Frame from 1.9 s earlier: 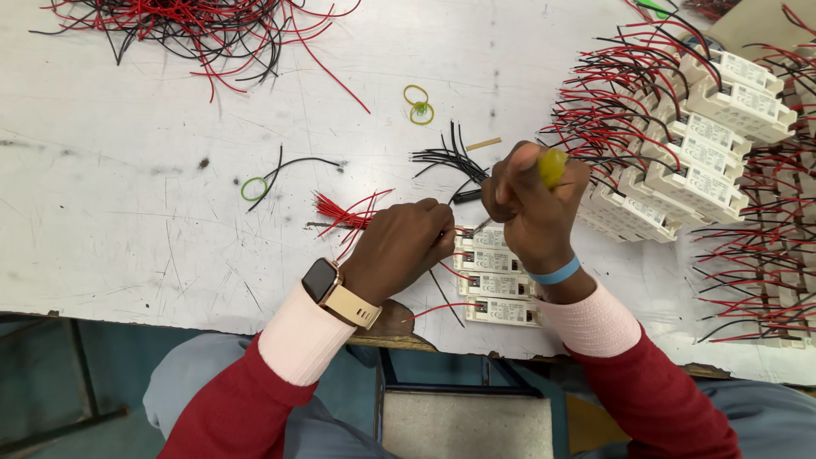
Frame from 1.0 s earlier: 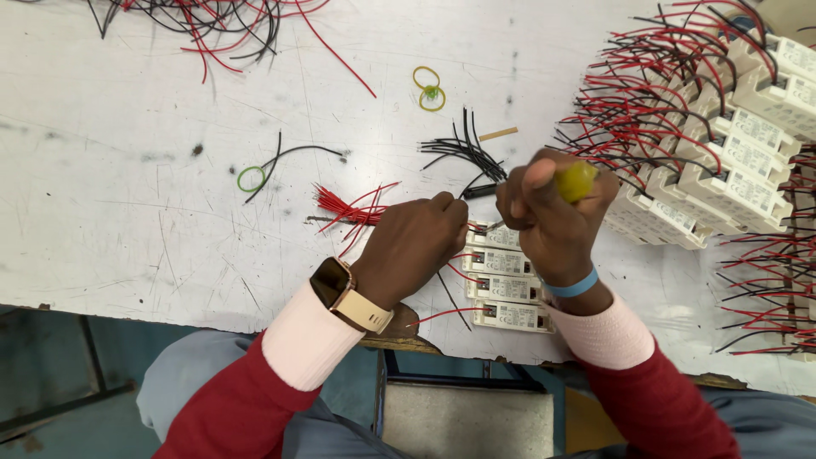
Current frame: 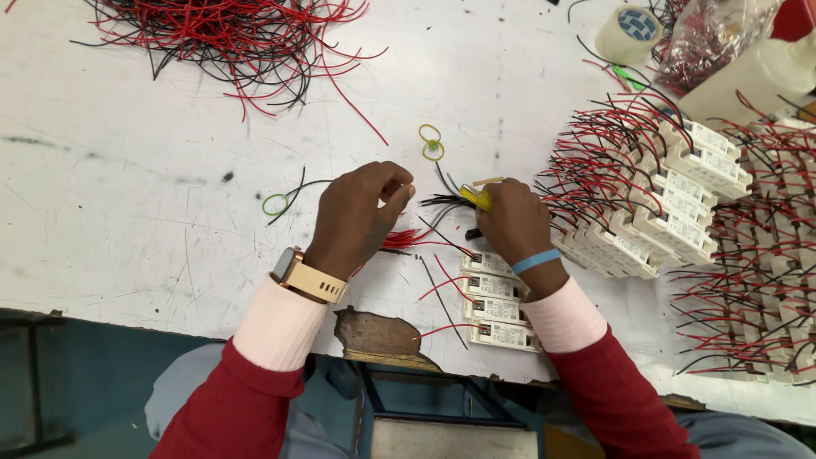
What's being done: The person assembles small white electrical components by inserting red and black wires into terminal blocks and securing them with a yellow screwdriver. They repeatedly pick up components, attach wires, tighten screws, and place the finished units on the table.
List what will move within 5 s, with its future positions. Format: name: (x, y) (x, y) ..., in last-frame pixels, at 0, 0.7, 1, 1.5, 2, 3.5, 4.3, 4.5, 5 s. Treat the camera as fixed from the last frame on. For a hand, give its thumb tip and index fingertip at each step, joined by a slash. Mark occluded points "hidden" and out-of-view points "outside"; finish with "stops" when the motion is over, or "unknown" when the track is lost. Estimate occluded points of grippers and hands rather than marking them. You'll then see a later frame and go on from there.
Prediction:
yellow-handled screwdriver: (469, 195) (481, 228) (583, 252) (585, 252) (572, 248) (600, 286) (582, 287) stops
few short black wires: (437, 203) (433, 181) (452, 239) (479, 270) (478, 269) (479, 299) hidden hidden hidden
left hand: (411, 188)/(407, 181) (449, 187)/(469, 178) (463, 244)/(471, 240) (475, 275)/(467, 273) (475, 274)/(470, 266) (457, 297)/(460, 296) (477, 293)/(466, 292) stops
right hand: (482, 207)/(486, 193) (459, 228)/(468, 216) (553, 227)/(546, 235) (590, 229)/(565, 258) (567, 227)/(548, 250) (603, 269)/(575, 298) (579, 267)/(554, 302) (575, 270)/(551, 304) (569, 260)/(551, 294)

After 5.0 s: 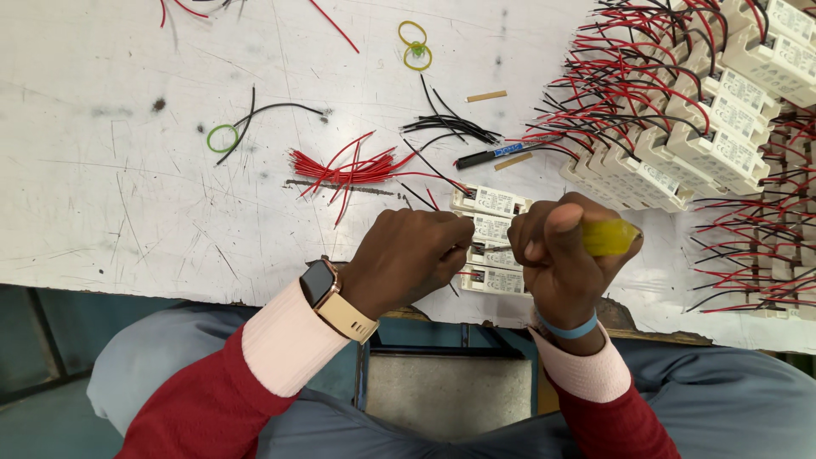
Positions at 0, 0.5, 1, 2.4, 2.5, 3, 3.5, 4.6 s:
yellow-handled screwdriver: (584, 240) (583, 245) (590, 244) (590, 248) (587, 246) (637, 271) (624, 276) (580, 234)
few short black wires: hidden hidden (465, 247) (469, 268) hidden hidden hidden hidden
left hand: (462, 249)/(454, 246) (459, 250)/(450, 247) (463, 254)/(457, 244) (476, 242)/(458, 245) (479, 243)/(463, 243) (476, 268)/(468, 257) (475, 276)/(462, 267) (461, 267)/(460, 269)
right hand: (575, 210)/(550, 248) (570, 218)/(547, 257) (587, 218)/(554, 258) (588, 229)/(556, 260) (580, 229)/(551, 259) (643, 263)/(613, 284) (620, 256)/(586, 295) (554, 237)/(575, 229)

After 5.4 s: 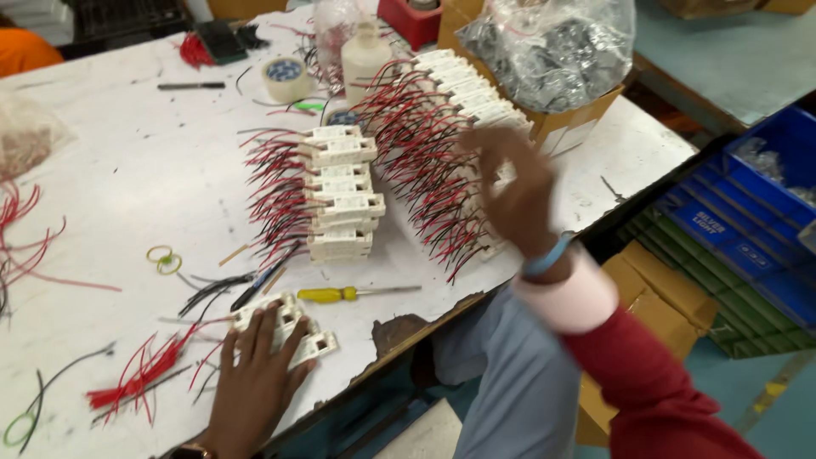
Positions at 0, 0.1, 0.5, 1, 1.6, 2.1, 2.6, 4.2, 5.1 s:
pair of crossed black wires: (43, 388) (43, 388) (43, 388) (43, 388) (43, 388) (43, 388) (43, 388) (43, 388) (46, 355)
clear plastic bag of grey covers: (551, 54) (551, 54) (537, 34) (538, 46) (545, 52) (544, 59) (543, 64) (490, 54) hidden
handful of grey plastic covers: hidden hidden hidden hidden hidden hidden (575, 37) outside (34, 303)
left hand: (312, 365)/(302, 321) (310, 368)/(298, 322) (315, 369)/(298, 329) (318, 359)/(303, 313) (315, 353)/(302, 313) (313, 358)/(300, 315) (312, 362)/(299, 318) (302, 362)/(258, 301) (66, 347)/(41, 342)
right hand: (494, 163)/(477, 155) (551, 72)/(530, 64) (569, 35)/(569, 29) (563, 46)/(566, 42) (567, 53)/(573, 28) (568, 50)/(577, 42) (562, 57)/(570, 31) (466, 50)/(463, 8) (114, 303)/(78, 280)

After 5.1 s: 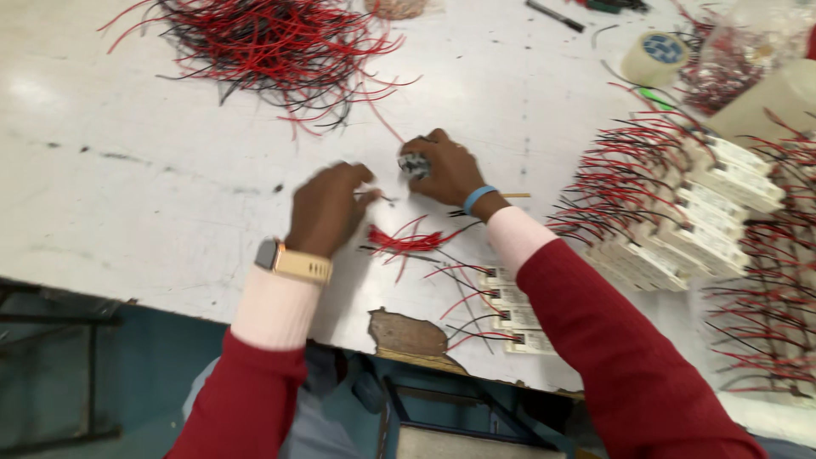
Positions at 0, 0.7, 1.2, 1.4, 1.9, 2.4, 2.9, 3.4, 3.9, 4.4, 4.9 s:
pair of crossed black wires: (367, 194) (350, 175) (469, 204) hidden hidden hidden hidden hidden hidden hidden hidden
grey plastic terminal cover: hidden (428, 135) (499, 155) (524, 254) (488, 263) (481, 263) (471, 255) (507, 240) (505, 257) (483, 271) (480, 278)
left hand: (378, 197)/(369, 183) (356, 179)/(346, 175) (458, 208)/(472, 197) (449, 238)/(453, 234) (457, 270)/(461, 270) (472, 291)/(467, 281) (475, 283)/(469, 273) (488, 315)/(480, 304) (471, 276)/(472, 271) (468, 283)/(463, 281) (467, 284)/(460, 282)
right hand: (409, 185)/(403, 154) (420, 134)/(425, 127) (494, 174)/(478, 158) (522, 268)/(503, 238) (488, 278)/(481, 251) (506, 269)/(498, 254) (471, 257)/(462, 242) (512, 239)/(495, 230) (504, 276)/(494, 250) (491, 289)/(490, 270) (484, 296)/(480, 276)

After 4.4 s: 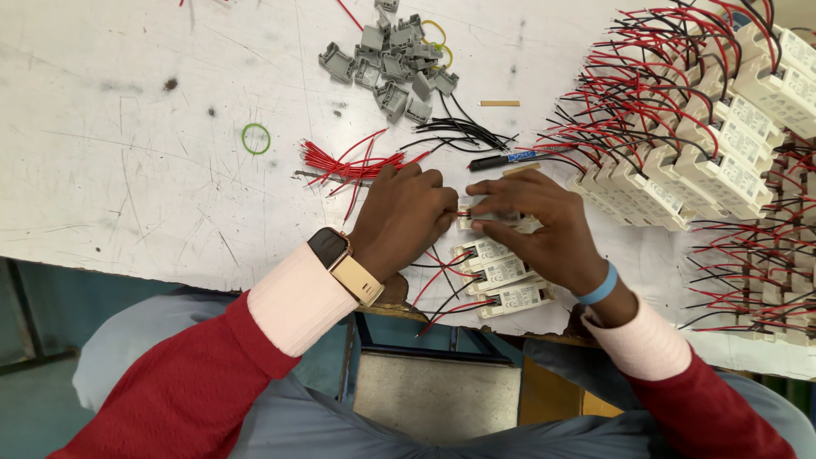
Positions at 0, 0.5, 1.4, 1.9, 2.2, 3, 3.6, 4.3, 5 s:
yellow-handled screwdriver: (587, 247) (587, 247) hidden hidden (578, 246) (578, 230) (524, 203) (560, 190) (531, 193)
white electrical module: (493, 218) (485, 214) (479, 215) (498, 221) (495, 215) (497, 210) (517, 196) (519, 198) (485, 186)
grey plastic terminal cover: (469, 207) (462, 213) (460, 213) (469, 215) (469, 211) (469, 211) (488, 202) (491, 202) (255, 152)
left hand: (450, 217)/(443, 214) (447, 218)/(440, 214) (452, 214)/(440, 214) (459, 228)/(463, 198) (456, 229)/(463, 193) (453, 242)/(456, 175) (447, 217)/(439, 201) (447, 219)/(434, 212) (465, 197)/(449, 180)
right hand: (477, 229)/(478, 206) (467, 235)/(465, 212) (468, 239)/(468, 216) (491, 238)/(469, 217) (575, 248)/(577, 232) (562, 240)/(553, 227) (543, 228)/(541, 217) (551, 223)/(538, 211) (527, 219)/(535, 209)

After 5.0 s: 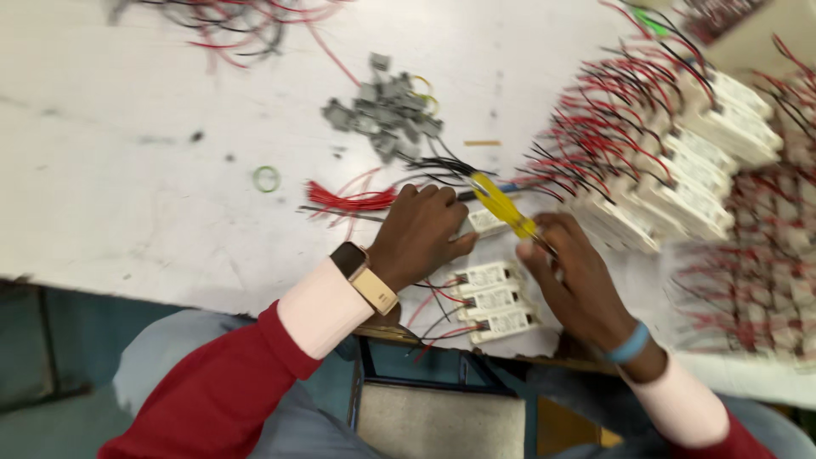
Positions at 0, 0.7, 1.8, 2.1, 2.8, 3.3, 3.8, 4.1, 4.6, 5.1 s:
yellow-handled screwdriver: (523, 227) (481, 248) (516, 224) (516, 224) (516, 224) (516, 224) (516, 224) (516, 224) (516, 224) hidden
white electrical module: (485, 222) (104, 142) (130, 120) stops
white electrical module: (485, 275) (450, 253) (468, 226) (468, 226) (473, 235) (466, 233) (464, 236) (464, 234) (456, 230) (464, 240)
white electrical module: (491, 300) (463, 273) (473, 259) stops
white electrical module: (502, 325) (468, 296) (487, 278) stops
grey plastic terminal cover: (277, 194) (88, 159) (104, 137) stops
grey plastic terminal cover: hidden hidden (413, 150) (472, 233) (460, 233) (452, 233) (453, 240) (454, 236) (451, 235) (447, 237)
left hand: (470, 232)/(454, 217) (46, 96)/(41, 95) (426, 158)/(421, 159) (471, 224)/(472, 215) (435, 232)/(423, 234) (436, 232)/(422, 233) (435, 237)/(425, 237) (434, 239)/(425, 238) (432, 241)/(424, 241) (439, 252)/(441, 224)
right hand: (526, 251)/(534, 242) (485, 303)/(503, 257) (533, 247)/(541, 230) (476, 244)/(475, 211) (462, 250)/(444, 223) (460, 250)/(451, 229) (461, 255)/(454, 234) (458, 252)/(453, 235) (459, 252)/(453, 232) (482, 256)/(443, 236)

